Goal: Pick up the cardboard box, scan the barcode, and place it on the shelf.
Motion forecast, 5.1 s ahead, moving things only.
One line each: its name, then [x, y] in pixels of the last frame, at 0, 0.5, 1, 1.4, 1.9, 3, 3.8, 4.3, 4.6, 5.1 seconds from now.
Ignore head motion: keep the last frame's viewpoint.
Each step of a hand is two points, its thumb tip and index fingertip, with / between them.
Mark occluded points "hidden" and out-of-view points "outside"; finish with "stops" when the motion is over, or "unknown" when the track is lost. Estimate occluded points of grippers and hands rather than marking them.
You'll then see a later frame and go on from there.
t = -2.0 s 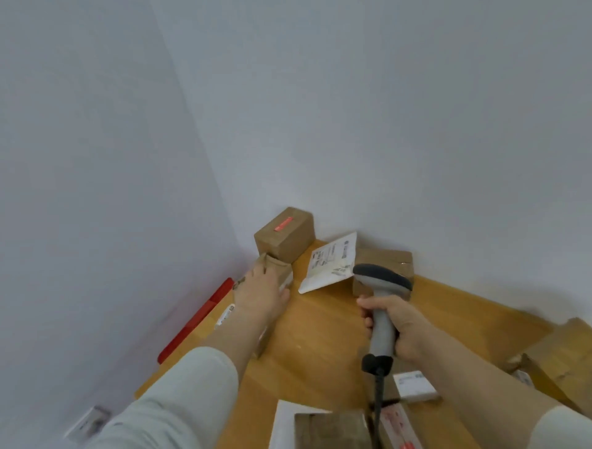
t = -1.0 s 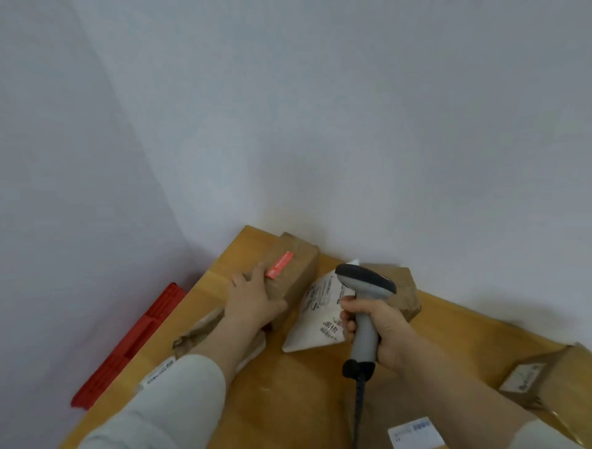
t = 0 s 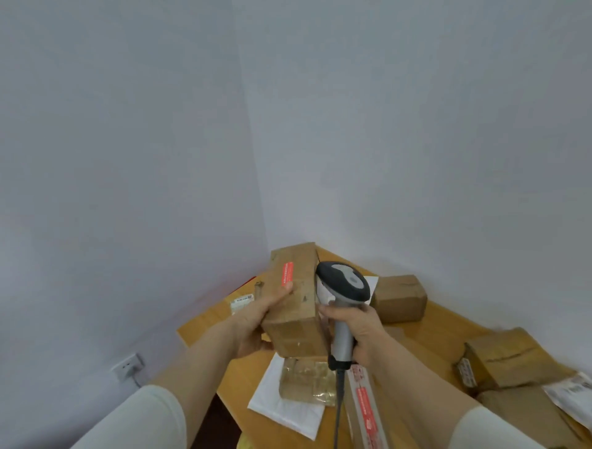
grey and black barcode scanner: [343, 298] [297, 312] [287, 309] [297, 294] [281, 308] [224, 310] [220, 306] [193, 332] [181, 358] outside
cardboard box with red sticker and blue-white label: [296, 298] [243, 322] [201, 301] [190, 328] [173, 331] [138, 289] [122, 303] [85, 334] outside hidden
left hand: [292, 284]/[296, 303] [249, 337]/[244, 327] [209, 324]/[211, 315] [182, 333]/[205, 326] [150, 301]/[176, 292] [175, 309]/[163, 283] [163, 319]/[147, 290] [139, 346]/[129, 317] [50, 395]/[68, 382] outside
right hand: [314, 311]/[325, 302] [274, 334]/[285, 318] [261, 323]/[270, 318] [267, 300]/[285, 296] [245, 305]/[259, 311] [190, 335]/[203, 331] [191, 339]/[199, 339] [154, 367]/[168, 358] [138, 381]/[157, 358] outside

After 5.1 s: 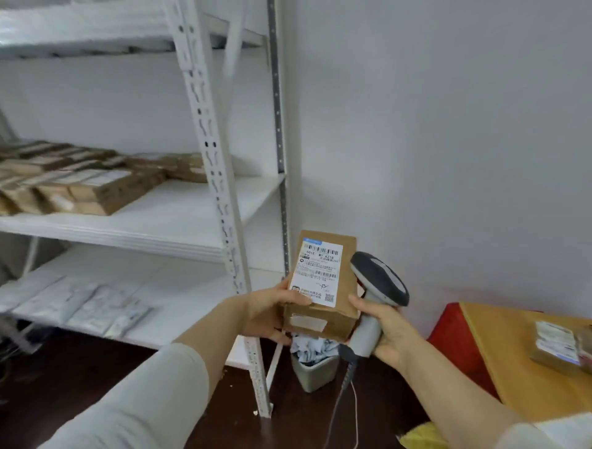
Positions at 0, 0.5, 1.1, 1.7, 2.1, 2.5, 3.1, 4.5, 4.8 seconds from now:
grey and black barcode scanner: [376, 296] [192, 251] [150, 208] [175, 190] [173, 184] [168, 189] [206, 294] outside hidden
cardboard box with red sticker and blue-white label: [322, 283] [110, 243] [79, 198] [129, 175] [129, 162] [110, 155] [94, 172] hidden hidden
left hand: [313, 308]/[315, 288] [128, 259]/[143, 264] [107, 221]/[110, 192] [145, 193]/[151, 181] [148, 183]/[157, 168] [147, 187]/[152, 161] [178, 272]/[213, 258] outside outside
right hand: [345, 304]/[343, 295] [155, 260]/[175, 255] [126, 205]/[136, 210] [158, 185]/[164, 192] [161, 178]/[165, 187] [154, 193]/[158, 194] [189, 297]/[188, 295] outside unknown

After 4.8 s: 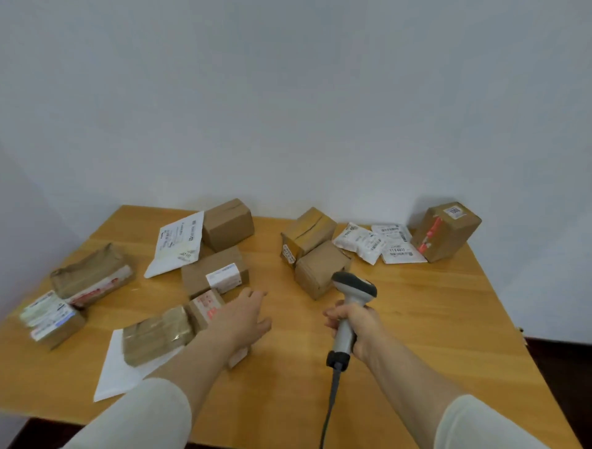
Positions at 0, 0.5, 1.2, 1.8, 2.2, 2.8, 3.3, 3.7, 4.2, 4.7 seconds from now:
grey and black barcode scanner: [352, 303] [373, 276] [326, 269] [263, 265] [244, 263] [246, 252] [215, 275] [209, 273] [206, 274] [195, 284]
small cardboard box with large white label: [322, 268] [331, 262] [288, 283] [217, 287] [189, 295] [183, 260] [142, 272] [139, 286] [130, 287] [116, 298]
left hand: [275, 313]/[268, 284] [334, 283]/[298, 243] [271, 294]/[275, 283] [198, 292]/[208, 289] [180, 331]/[189, 301] [169, 295]/[177, 283] [115, 261]/[108, 261] [125, 268]/[110, 266] [117, 269]/[102, 267] [96, 279]/[82, 267]
right hand: [327, 318]/[333, 310] [353, 288]/[358, 283] [300, 280]/[312, 273] [236, 297]/[251, 275] [211, 292]/[230, 267] [206, 260]/[226, 250] [191, 304]/[198, 299] [187, 309]/[197, 303] [185, 311]/[192, 302] [171, 320]/[181, 312]

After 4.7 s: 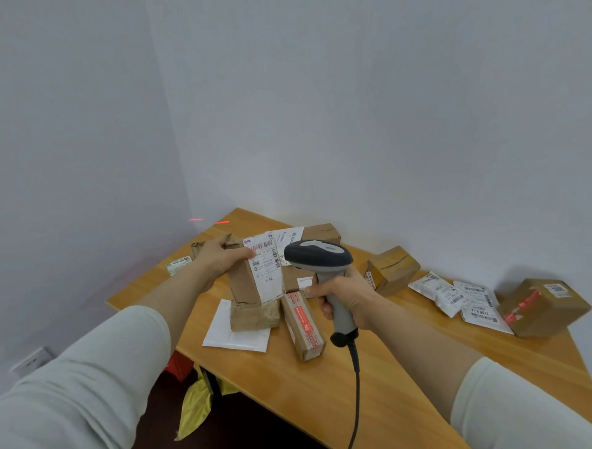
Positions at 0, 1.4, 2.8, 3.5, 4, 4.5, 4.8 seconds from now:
grey and black barcode scanner: [327, 273] hidden hidden hidden hidden hidden outside

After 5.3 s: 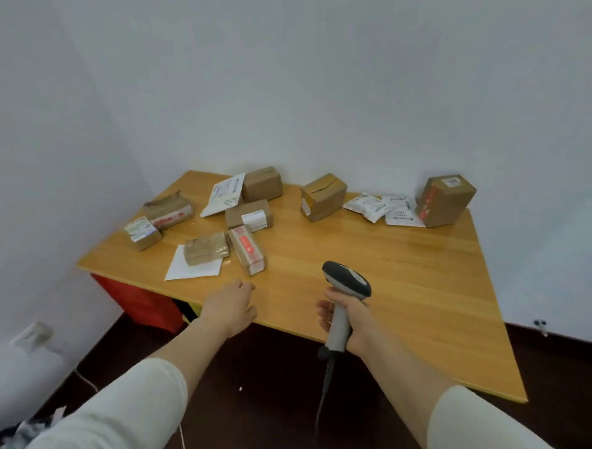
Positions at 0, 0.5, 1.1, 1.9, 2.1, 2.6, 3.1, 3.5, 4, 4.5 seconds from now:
grey and black barcode scanner: [344, 296] [355, 227] [357, 227] [365, 248] [372, 247] [371, 254] [370, 250] [359, 209] [321, 191] [321, 188]
cardboard box with yellow tape: [323, 196] [323, 196] [333, 205] [326, 246] [328, 247] [331, 258] [330, 259] [318, 216] [278, 191] [272, 191]
left hand: [259, 301]/[255, 278] [307, 210]/[294, 193] [318, 222]/[315, 183] [318, 237]/[304, 235] [316, 251]/[297, 225] [313, 264]/[305, 245] [321, 244]/[308, 243] [311, 209]/[299, 212] [278, 186]/[251, 180] [271, 186]/[247, 183]
right hand: [320, 295]/[321, 297] [339, 225]/[341, 226] [343, 224]/[344, 228] [348, 242]/[352, 249] [357, 240]/[357, 245] [353, 248]/[357, 254] [352, 249]/[356, 249] [342, 207]/[346, 206] [304, 199]/[308, 200] [303, 200]/[311, 198]

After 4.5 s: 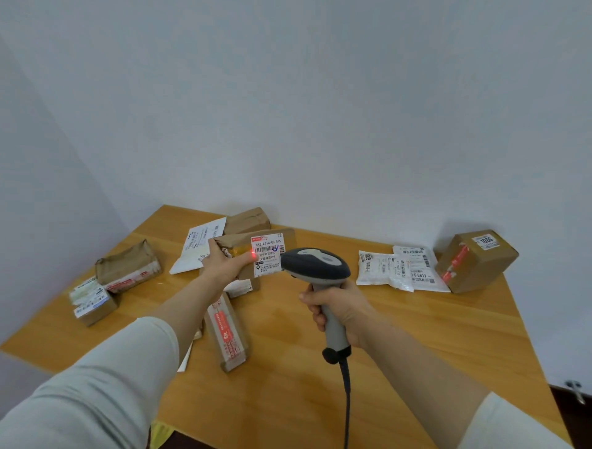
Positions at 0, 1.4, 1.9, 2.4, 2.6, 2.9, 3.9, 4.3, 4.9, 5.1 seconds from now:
grey and black barcode scanner: [323, 284] outside hidden hidden hidden hidden hidden hidden hidden hidden

